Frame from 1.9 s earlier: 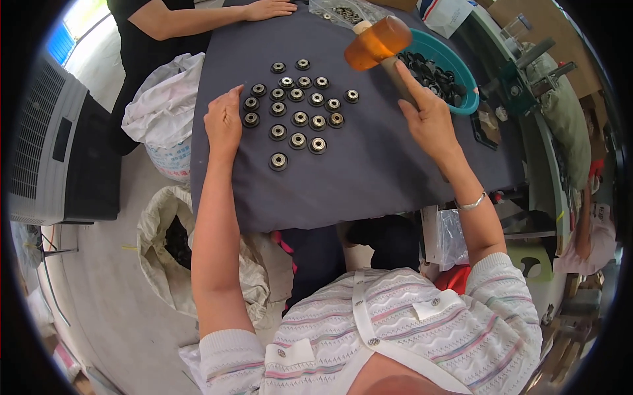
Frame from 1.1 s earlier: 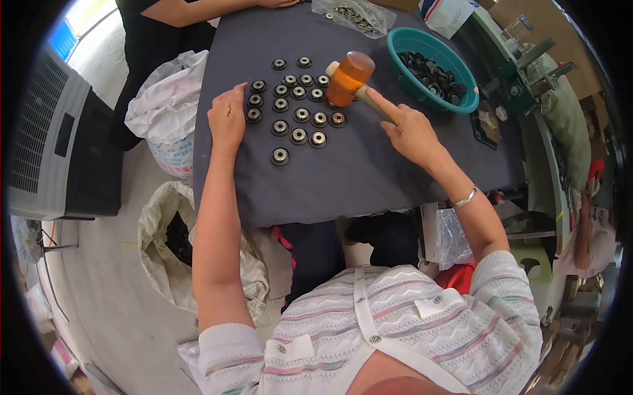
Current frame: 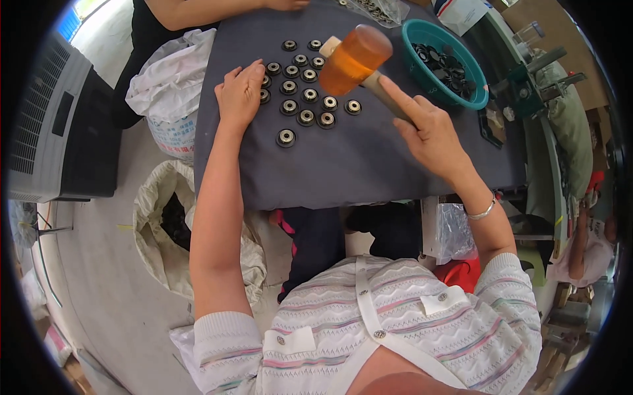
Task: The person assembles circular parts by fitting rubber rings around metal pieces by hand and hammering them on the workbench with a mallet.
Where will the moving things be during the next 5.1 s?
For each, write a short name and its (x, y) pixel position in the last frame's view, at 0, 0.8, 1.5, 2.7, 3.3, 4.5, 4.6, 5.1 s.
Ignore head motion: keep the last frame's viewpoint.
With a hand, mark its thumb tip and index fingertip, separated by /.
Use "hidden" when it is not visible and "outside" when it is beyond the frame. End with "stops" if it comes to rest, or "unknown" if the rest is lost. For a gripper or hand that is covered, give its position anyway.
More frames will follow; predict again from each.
orange-headed mallet: (355, 62) (323, 91) (294, 106) (264, 76) (273, 16) (319, 20) (307, 47) (438, 125)
left hand: (263, 70)/(262, 65) (254, 64)/(256, 61) (238, 61)/(246, 56) (208, 64)/(232, 56) (211, 63)/(228, 56) (241, 70)/(249, 63) (245, 64)/(252, 58) (290, 44)/(284, 31)
right hand: (400, 127)/(382, 83) (381, 136)/(351, 99) (362, 156)/(327, 124) (321, 109)/(292, 76) (318, 69)/(295, 33) (357, 69)/(340, 31) (351, 86)/(331, 52) (449, 178)/(450, 144)

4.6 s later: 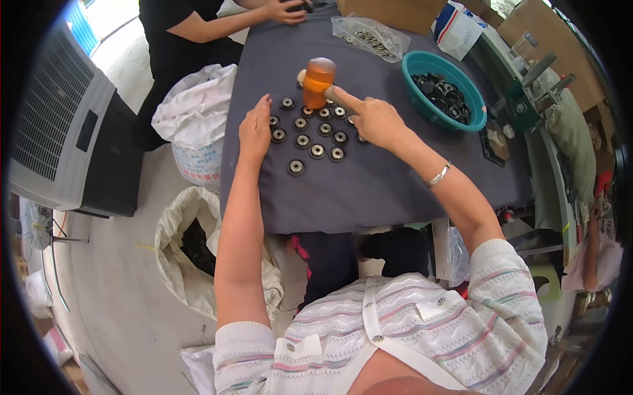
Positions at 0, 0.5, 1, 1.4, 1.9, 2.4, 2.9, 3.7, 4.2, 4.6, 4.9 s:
orange-headed mallet: (318, 84) (440, 149) (485, 152) stops
bunch of black bearing wheels: (316, 123) (316, 123) (350, 138) (349, 146) (356, 140) (370, 147) stops
left hand: (264, 100)/(270, 94) (303, 81)/(297, 68) (364, 129)/(365, 113) (291, 118)/(284, 95) (343, 142)/(337, 120) (331, 144)/(318, 118) (328, 178)/(310, 155) (331, 183)/(313, 162) (329, 181)/(311, 160) (329, 186)/(312, 166) (329, 185)/(312, 165)
right hand: (360, 118)/(340, 87) (453, 197)/(453, 165) (485, 189)/(489, 172) (488, 183)/(497, 167) (348, 192)/(348, 156) (419, 208)/(419, 198) (399, 213)/(390, 219) (364, 211)/(362, 210) (353, 229)/(351, 228) (352, 225)/(349, 224) (355, 232)/(352, 231)

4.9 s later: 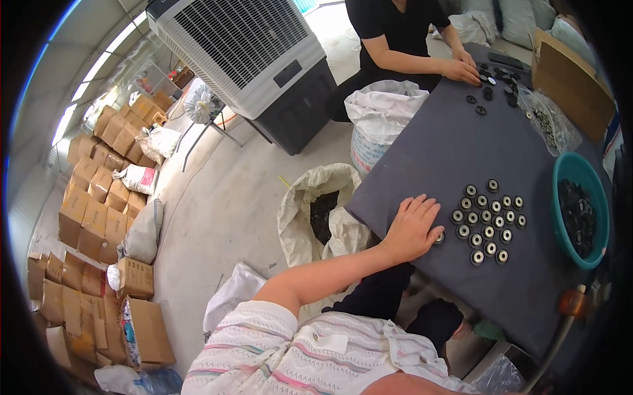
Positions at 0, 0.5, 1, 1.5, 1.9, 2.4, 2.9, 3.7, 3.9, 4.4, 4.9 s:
left hand: (439, 230)/(437, 205) (439, 226)/(436, 203) (450, 223)/(447, 201) (440, 318)/(450, 315) (448, 323)/(450, 320) (445, 326)/(440, 323) (421, 330)/(420, 324) (431, 308)/(431, 306) (435, 305)/(435, 303) (442, 328)/(452, 329) (429, 293)/(435, 295)
right hand: (440, 297)/(439, 295) (457, 324)/(457, 322) (465, 306)/(462, 303) (467, 354)/(466, 346) (464, 357)/(451, 358) (457, 360)/(448, 362) (453, 359)/(445, 359) (438, 347)/(431, 345) (436, 344)/(429, 345) (454, 324)/(450, 324) (452, 314)/(455, 309)

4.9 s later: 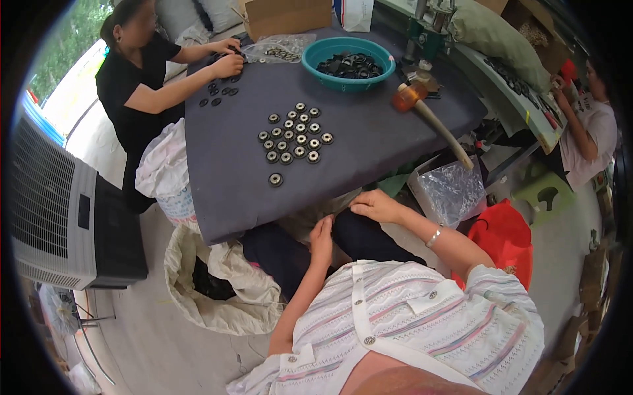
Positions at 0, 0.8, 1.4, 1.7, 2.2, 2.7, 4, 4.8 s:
teal basin of black parts: (348, 63) (361, 79) (365, 86) stops
black wheel with metal bearing: (276, 180) (276, 180) (274, 179) (275, 181) (293, 195) (303, 207) (327, 222) (331, 227)
black round cap: hidden hidden hidden (363, 77) (363, 110) (362, 146) (335, 226) (337, 231)
left hand: (325, 219)/(331, 216) (250, 188)/(250, 189) (270, 180)/(262, 175) (276, 181)/(267, 178) (293, 198)/(288, 193) (304, 209)/(300, 201) (319, 229)/(325, 215) (336, 239)/(332, 223)
right hand: (354, 204)/(352, 201) (379, 91)/(390, 92) (359, 98)/(354, 90) (363, 82)/(359, 75) (362, 159)/(350, 149) (360, 154)/(355, 145) (343, 224)/(343, 213) (344, 229)/(344, 216)

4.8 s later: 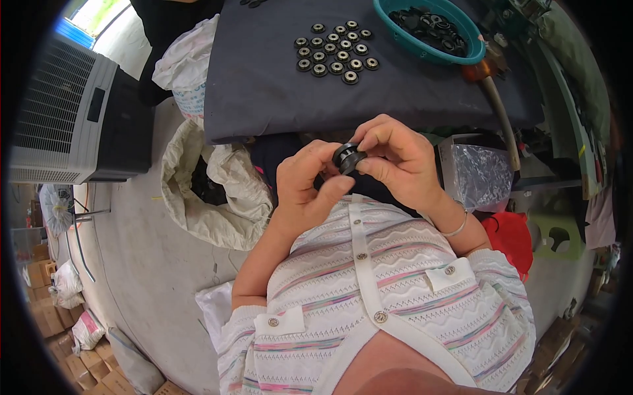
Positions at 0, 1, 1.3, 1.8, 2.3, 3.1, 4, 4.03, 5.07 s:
black wheel with metal bearing: (345, 155) (358, 197) (354, 183) (326, 159) (324, 177) hidden hidden hidden hidden
black round cap: (351, 163) (363, 203) (357, 188) (328, 165) (327, 182) hidden hidden hidden hidden
left hand: (346, 172)/(348, 152) (368, 211)/(359, 196) (361, 196)/(353, 179) (334, 172)/(329, 152) (335, 188)/(324, 176) (210, 153)/(216, 146) (331, 87)/(330, 78) (330, 87)/(329, 78) (325, 82)/(321, 77)
right hand: (359, 164)/(365, 149) (362, 211)/(362, 182) (364, 204)/(357, 177) (342, 169)/(328, 145) (336, 187)/(332, 169) (371, 110)/(365, 107) (434, 56)/(435, 49) (433, 54)/(434, 48) (395, 87)/(397, 82)

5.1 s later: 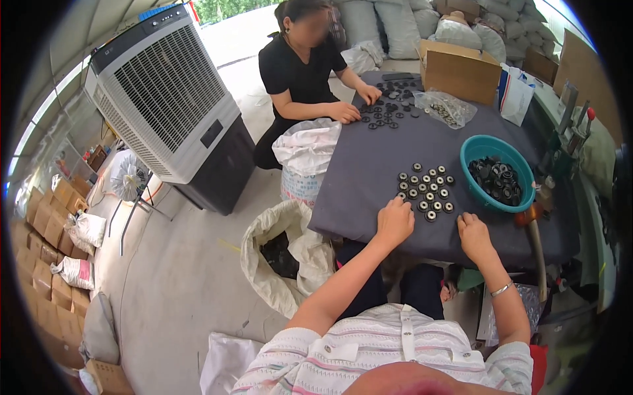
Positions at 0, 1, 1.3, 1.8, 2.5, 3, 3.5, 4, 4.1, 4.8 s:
black wheel with metal bearing: (402, 197) (407, 214) (413, 221) (425, 239) (425, 254) (428, 274) (428, 268) (414, 258) (413, 262) (407, 263)
black round cap: hidden (456, 221) (436, 235) (421, 246) (417, 259) (418, 284) (416, 272) (400, 263) (399, 267) (403, 269)
left hand: (411, 213)/(409, 208) (407, 216)/(402, 217) (409, 222)/(412, 224) (411, 238)/(421, 233) (416, 265)/(418, 251) (420, 287)/(419, 277) (418, 278)/(419, 266) (395, 268)/(405, 261) (394, 273)/(402, 264) (407, 273)/(404, 256)
right hand: (460, 227)/(462, 223) (453, 228)/(454, 221) (439, 235)/(440, 229) (428, 246)/(427, 238) (425, 258)/(429, 245) (418, 289)/(421, 270) (419, 274)/(419, 262) (404, 271)/(403, 254) (403, 275)/(405, 257) (408, 272)/(402, 254)

